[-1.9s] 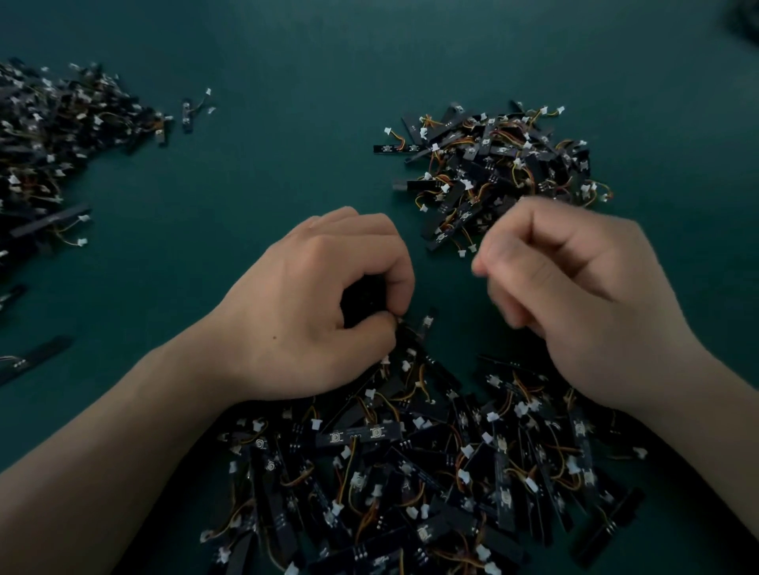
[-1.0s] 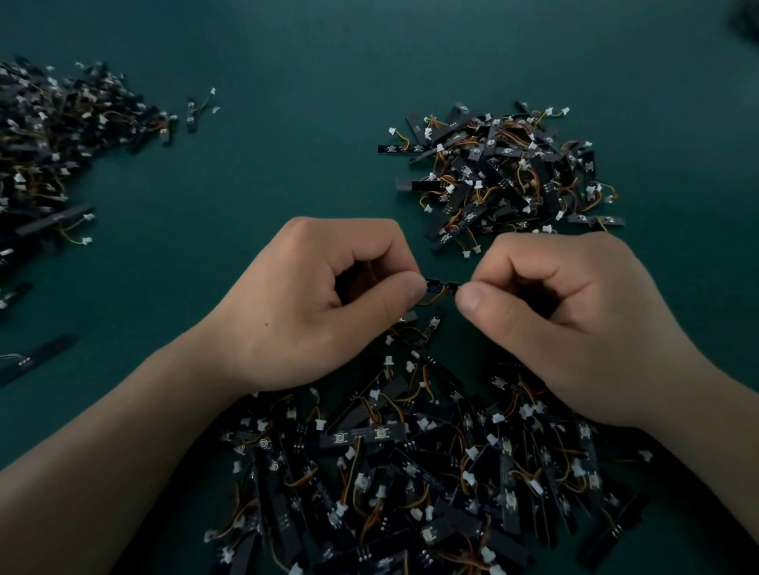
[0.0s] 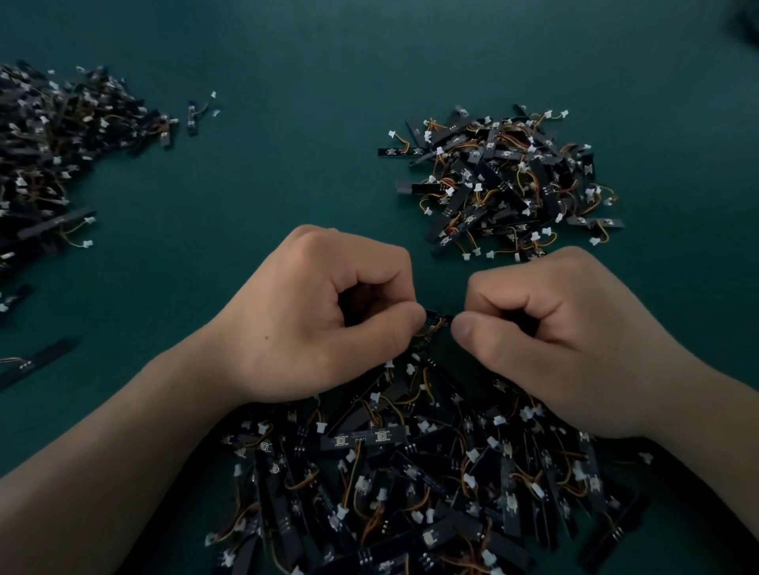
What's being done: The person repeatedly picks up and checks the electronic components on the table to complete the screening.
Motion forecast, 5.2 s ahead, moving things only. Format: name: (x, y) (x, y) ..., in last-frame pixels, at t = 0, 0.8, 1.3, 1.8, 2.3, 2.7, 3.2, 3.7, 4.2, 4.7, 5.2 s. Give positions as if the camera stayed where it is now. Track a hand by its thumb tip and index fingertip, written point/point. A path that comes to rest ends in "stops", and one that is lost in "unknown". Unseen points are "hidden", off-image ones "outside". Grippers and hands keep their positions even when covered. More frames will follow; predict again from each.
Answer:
black LED strip with orange wire: (439, 319) (634, 174) stops
black LED strip with orange wire: hidden hidden (402, 265) (408, 324) (443, 287) (452, 282) hidden hidden hidden hidden hidden
black LED strip with orange wire: hidden hidden hidden hidden (419, 340) (419, 340) (428, 312) (438, 280) (439, 290) (440, 294) (533, 161)
left hand: (420, 305)/(388, 332) (428, 325)/(422, 329) (447, 301)/(420, 264) (439, 361)/(419, 322) (428, 276)/(395, 306) (419, 269)/(426, 284) (422, 333)/(426, 337) (414, 275)/(420, 260) (426, 288)/(386, 310) (423, 286)/(370, 312) (446, 353)/(452, 320)
right hand: (453, 314)/(503, 356) (466, 272)/(448, 302) (448, 290)/(436, 311) (440, 319)/(432, 333) (454, 288)/(472, 318) (477, 278)/(521, 328) (484, 254)/(456, 265) (462, 275)/(445, 292) (454, 284)/(441, 317) (449, 293)/(442, 326) (528, 206)/(519, 270)

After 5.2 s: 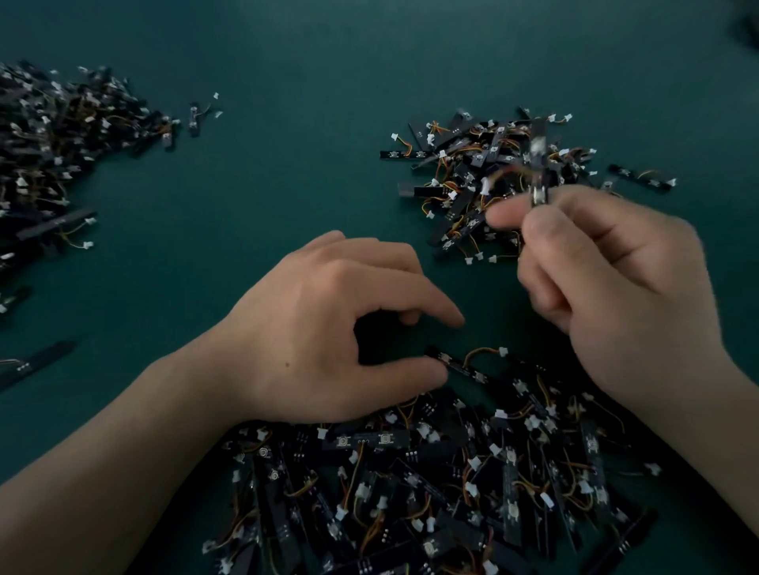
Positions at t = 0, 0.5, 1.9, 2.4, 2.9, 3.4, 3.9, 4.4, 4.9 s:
black LED strip with orange wire: (460, 366) (443, 323) (449, 292) (444, 304) (444, 300) (444, 289) (441, 278) (472, 295) hidden
black LED strip with orange wire: hidden hidden hidden hidden (425, 326) (425, 326) (442, 322) (459, 318) (446, 283)
left hand: (448, 358)/(454, 325) (432, 282)/(427, 292) (428, 275)/(418, 299) (425, 278)/(409, 300) (422, 277)/(411, 310) (425, 290)/(410, 318) (443, 318)/(421, 301) (433, 296)/(428, 308) (420, 275)/(413, 296)
right hand: (532, 211)/(523, 276) (457, 311)/(448, 331) (469, 287)/(468, 324) (466, 296)/(465, 330) (466, 291)/(462, 325) (466, 275)/(462, 322) (472, 262)/(472, 318) (507, 267)/(550, 338) (592, 175)/(503, 203)

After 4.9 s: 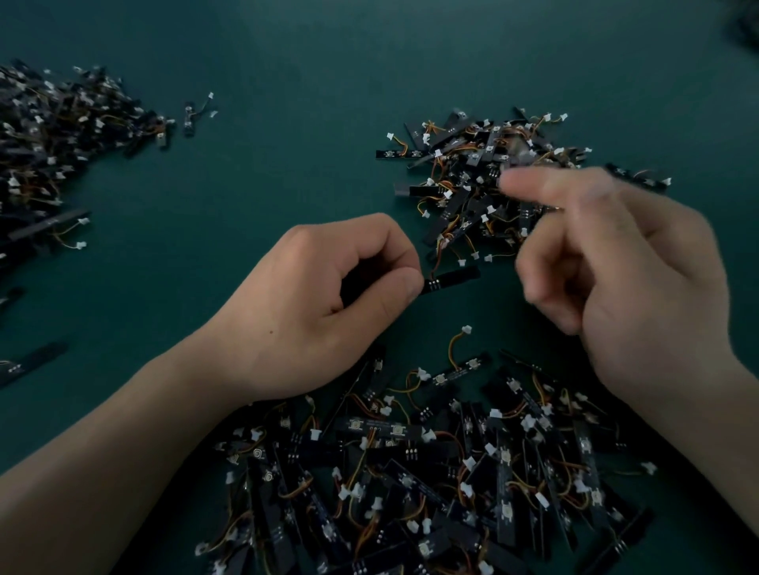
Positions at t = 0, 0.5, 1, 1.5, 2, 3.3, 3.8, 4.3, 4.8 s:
black LED strip with orange wire: (441, 282) (435, 277) (444, 297) (456, 169) hidden hidden hidden hidden hidden
black LED strip with orange wire: (455, 371) (455, 371) (455, 371) (455, 371) hidden (449, 296) (447, 309) (447, 292) hidden
left hand: (415, 275)/(408, 296) (421, 273)/(419, 251) (424, 289)/(393, 314) (453, 375)/(457, 305) (442, 334)/(432, 325) (431, 285)/(419, 332) (436, 303)/(423, 348) (421, 285)/(421, 323) (404, 347)/(421, 344)
right hand: (586, 173)/(498, 202) (471, 279)/(466, 313) (456, 296)/(474, 329) (536, 203)/(492, 202) (505, 248)/(496, 322) (461, 297)/(474, 327) (461, 300)/(480, 330) (465, 289)/(514, 341) (509, 227)/(481, 290)

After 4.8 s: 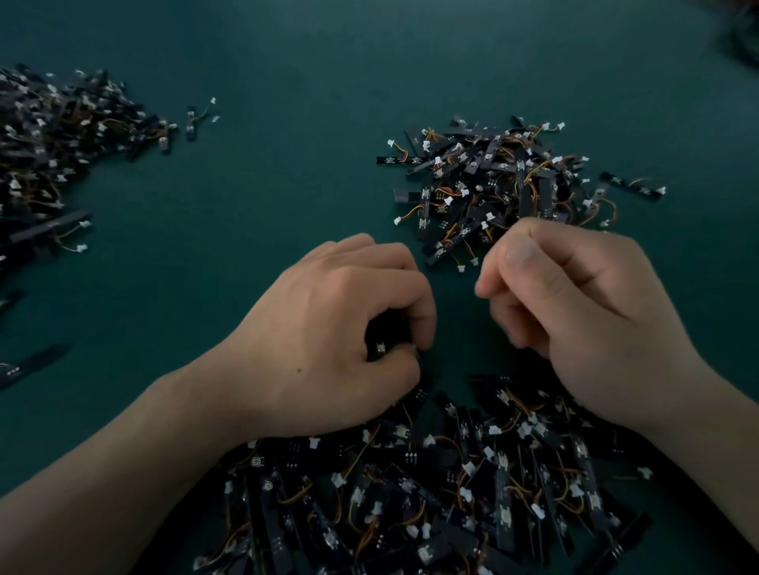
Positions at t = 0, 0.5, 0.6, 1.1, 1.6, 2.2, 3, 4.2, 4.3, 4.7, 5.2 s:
black LED strip with orange wire: hidden (438, 321) (439, 316) (450, 299) (469, 279) hidden hidden hidden hidden hidden hidden
black LED strip with orange wire: hidden hidden hidden hidden (492, 330) (492, 330) (466, 307) (448, 294) (448, 299) (450, 302) (452, 322)
left hand: (404, 352)/(421, 349) (420, 273)/(420, 272) (421, 268)/(422, 262) (433, 295)/(408, 322) (433, 299)/(441, 291) (427, 311)/(445, 306) (449, 294)/(428, 318) (434, 290)/(414, 306) (432, 297)/(415, 310) (436, 301)/(414, 312) (435, 313)/(409, 323)
right hand: (508, 234)/(480, 296) (460, 288)/(476, 338) (465, 282)/(478, 336) (469, 294)/(484, 332) (496, 272)/(531, 329) (516, 318)/(486, 305) (486, 293)/(479, 283) (457, 292)/(470, 314) (453, 299)/(472, 322) (465, 299)/(476, 325) (463, 316)/(507, 357)

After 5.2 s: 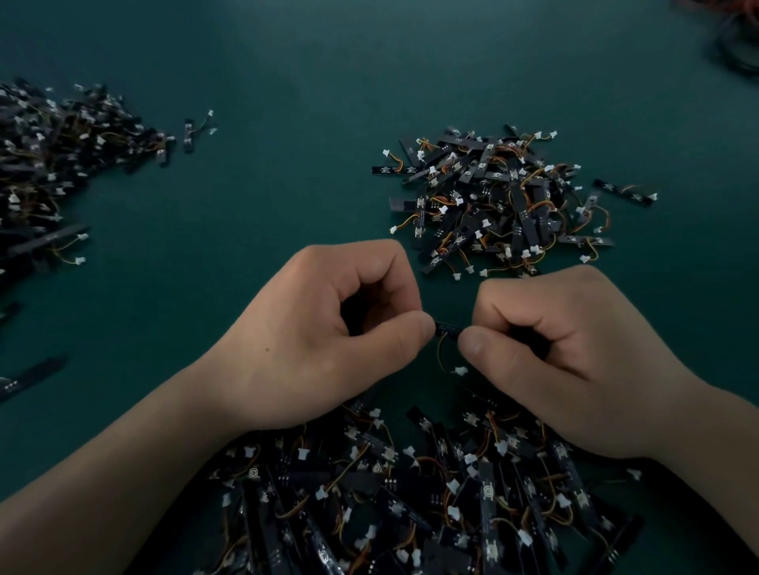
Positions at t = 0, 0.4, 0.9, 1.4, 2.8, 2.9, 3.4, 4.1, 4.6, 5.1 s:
black LED strip with orange wire: hidden (484, 400) (465, 337) (454, 321) (483, 243) (564, 143) hidden hidden hidden hidden
black LED strip with orange wire: hidden hidden hidden hidden (486, 370) (486, 370) (464, 343) (440, 300) (448, 316) (441, 327)
left hand: (431, 322)/(405, 333) (452, 383)/(468, 336) (427, 330)/(419, 338) (434, 316)/(412, 335) (445, 311)/(442, 260) (455, 346)/(457, 287) (442, 353)/(434, 355) (417, 285)/(400, 311) (436, 315)/(401, 345) (425, 324)/(383, 347)
right hand: (458, 325)/(503, 365) (500, 256)/(470, 278) (499, 263)/(473, 316) (465, 303)/(475, 340) (500, 259)/(508, 316) (490, 250)/(469, 260) (479, 272)/(468, 319) (457, 300)/(461, 329) (465, 304)/(470, 333) (454, 320)/(492, 360)

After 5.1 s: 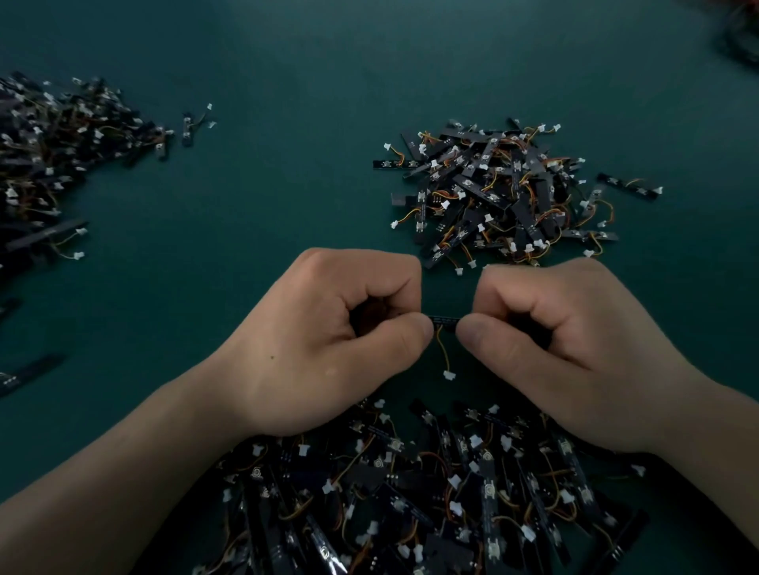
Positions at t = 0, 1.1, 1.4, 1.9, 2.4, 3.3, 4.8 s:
black LED strip with orange wire: hidden (476, 393) (470, 349) (456, 286) (453, 308) (444, 314) hidden
left hand: (427, 318)/(385, 342) (461, 369)/(446, 376) (442, 319)/(438, 335) (415, 271)/(418, 283) (437, 296)/(427, 320) (427, 304)/(407, 329) (458, 318)/(423, 338)
right hand: (457, 314)/(495, 355) (482, 267)/(459, 310) (493, 267)/(474, 318) (480, 282)/(479, 344) (471, 295)/(479, 335) (456, 306)/(474, 337) (488, 278)/(492, 349)

